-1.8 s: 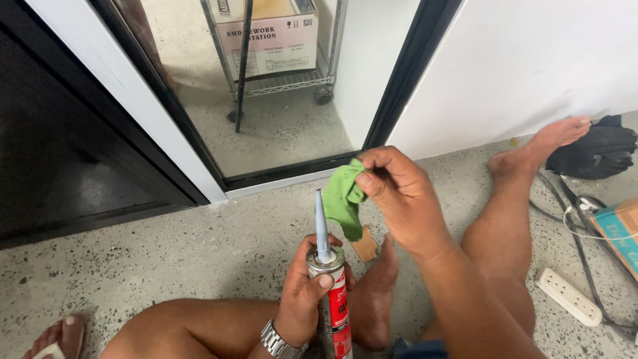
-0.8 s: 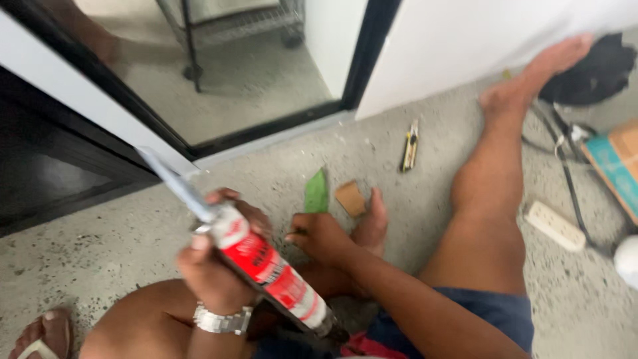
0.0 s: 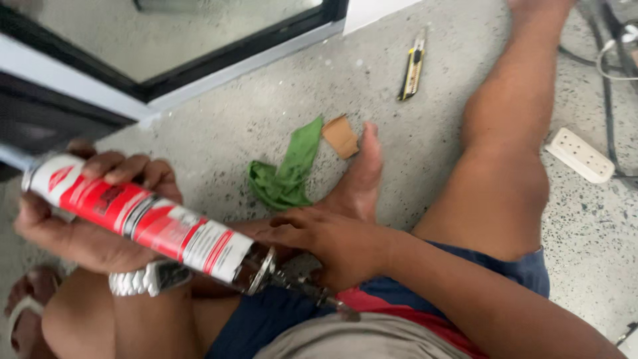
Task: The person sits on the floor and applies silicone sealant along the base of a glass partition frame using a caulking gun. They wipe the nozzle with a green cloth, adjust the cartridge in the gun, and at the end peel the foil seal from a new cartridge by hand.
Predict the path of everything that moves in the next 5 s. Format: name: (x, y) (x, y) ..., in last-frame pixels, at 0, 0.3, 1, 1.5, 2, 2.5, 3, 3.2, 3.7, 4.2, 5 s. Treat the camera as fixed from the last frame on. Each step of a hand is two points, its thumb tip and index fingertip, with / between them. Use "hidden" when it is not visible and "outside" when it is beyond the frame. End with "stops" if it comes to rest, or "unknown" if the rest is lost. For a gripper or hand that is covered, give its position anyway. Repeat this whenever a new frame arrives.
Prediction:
caulking gun with red and white sealant cartridge: (179, 234) (275, 207) (325, 167) (323, 153) (323, 109) (212, 126) (160, 88) (135, 81) (123, 69) (79, 51) (26, 56)
left hand: (31, 200)/(93, 169) (150, 173)/(183, 149) (220, 150)/(243, 129) (237, 120)/(247, 119) (137, 11)/(181, 4) outside outside outside outside outside outside
right hand: (327, 281)/(273, 236) (368, 288)/(329, 255) (401, 243)/(383, 222) (397, 217)/(389, 213) (374, 166)/(370, 151) (338, 155)/(327, 137) (348, 140)/(326, 111) (327, 141)/(310, 104) (304, 127)/(278, 94) (302, 125)/(254, 86) (274, 105)/(239, 85)

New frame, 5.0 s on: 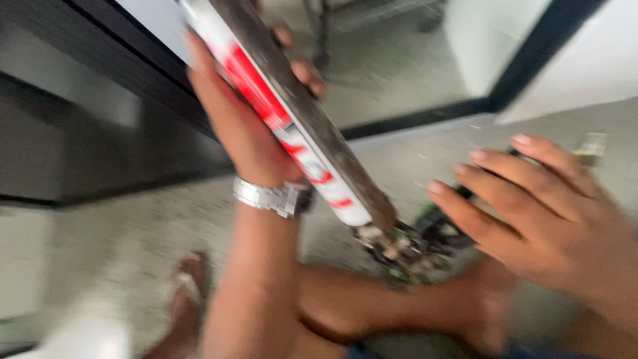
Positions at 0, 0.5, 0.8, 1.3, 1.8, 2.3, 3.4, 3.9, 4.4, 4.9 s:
caulking gun with red and white sealant cartridge: (309, 145) (305, 141) (305, 142) (297, 148) (295, 148) (294, 146) (315, 144) (321, 142) (269, 155) (129, 157)
left hand: (187, 48)/(257, 21) (182, 47)/(248, 5) (179, 47)/(246, 4) (173, 53)/(240, 13) (172, 50)/(240, 13) (178, 52)/(245, 22) (192, 21)/(272, 24) (203, 7)/(296, 47) outside/(269, 41) outside/(176, 18)
right hand: (471, 210)/(443, 186) (478, 210)/(447, 191) (486, 210)/(457, 196) (470, 213)/(445, 203) (478, 218)/(450, 207) (469, 222)/(452, 215) (431, 266)/(424, 238) (409, 287)/(408, 250) (323, 305)/(336, 253) (201, 302)/(196, 258)

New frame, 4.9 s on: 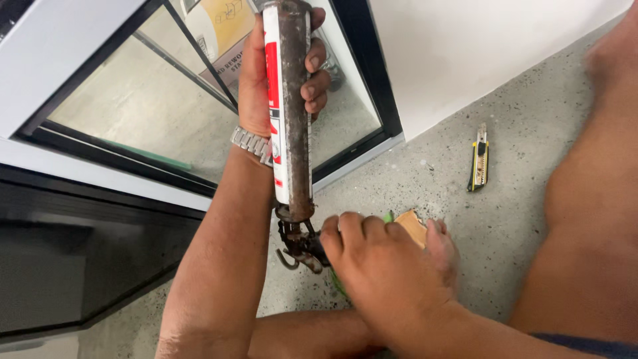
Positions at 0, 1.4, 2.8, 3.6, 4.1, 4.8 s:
caulking gun with red and white sealant cartridge: (290, 140) (270, 109) (300, 254) (401, 195) (446, 173) (338, 205)
green cloth: (339, 284) (339, 284) (339, 284) (350, 265) (290, 255) (290, 255)
left hand: (249, 22)/(315, 23) (290, 34)/(290, 38) (273, 192)/(274, 182) (334, 278)/(333, 267) (212, 215)/(217, 181) (164, 190)/(145, 177)
right hand: (361, 265)/(345, 225) (275, 214)/(282, 224) (384, 332)/(357, 279) (607, 321)/(512, 273) (607, 260)/(524, 246) (517, 245)/(469, 227)

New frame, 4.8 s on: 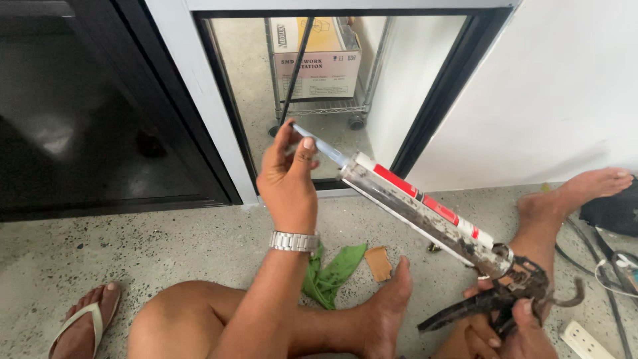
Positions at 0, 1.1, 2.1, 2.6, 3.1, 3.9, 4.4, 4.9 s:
caulking gun with red and white sealant cartridge: (439, 219) (410, 199) (345, 140) (336, 136) (334, 135) (331, 146) (339, 182) (303, 169)
left hand: (308, 140)/(292, 120) (403, 269)/(417, 243) (291, 86)/(292, 83) (280, 81)/(284, 80) (282, 79)/(284, 83) (273, 91)/(273, 89) (239, 97)/(292, 104) (214, 82)/(265, 82)
right hand: (528, 297)/(491, 276) (488, 251)/(478, 228) (399, 208)/(384, 207) (388, 200)/(373, 201) (386, 198)/(375, 204) (393, 208)/(377, 207) (403, 258)/(399, 236) (368, 255)/(366, 230)

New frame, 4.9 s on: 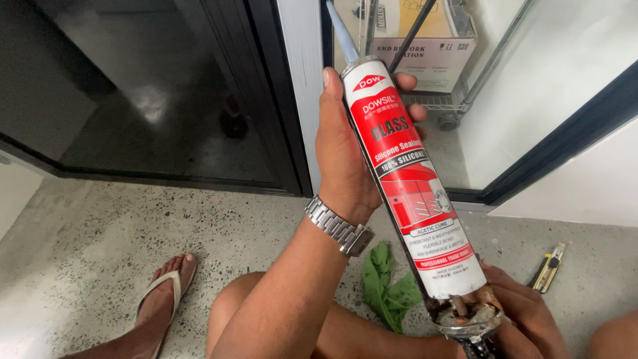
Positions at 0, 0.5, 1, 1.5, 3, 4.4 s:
caulking gun with red and white sealant cartridge: (414, 194) (405, 191) (407, 194) (460, 231) (493, 310) (412, 258)
green cloth: (387, 289) (387, 289) (387, 289) (387, 289) (387, 249) hidden
left hand: (321, 73)/(386, 76) (318, 70)/(381, 72) (324, 71)/(386, 73) (358, 136)/(402, 145) (363, 216)/(364, 217) (371, 215)/(384, 216)
right hand: (480, 317)/(484, 284) (471, 324)/(477, 299) (472, 330)/(478, 314) (525, 344)/(529, 319) outside (479, 344)/(478, 316)

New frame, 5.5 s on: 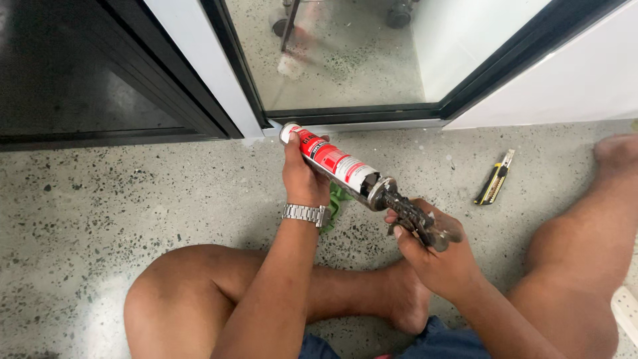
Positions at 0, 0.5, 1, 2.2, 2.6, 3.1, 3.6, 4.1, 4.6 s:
caulking gun with red and white sealant cartridge: (339, 166) (338, 165) (339, 165) (460, 100) (456, 81) (448, 92) (448, 87) (433, 113) (399, 137)
left hand: (289, 136)/(307, 135) (286, 134)/(304, 134) (288, 134)/(305, 134) outside outside outside outside outside (282, 53)/(328, 42)
right hand: (399, 230)/(394, 219) (393, 229)/(391, 222) (393, 230)/(392, 223) (504, 252)/(481, 197) (499, 255)/(492, 182) (489, 266)/(475, 234) (491, 264)/(480, 240) (477, 259)/(462, 224) (458, 261)/(455, 237)

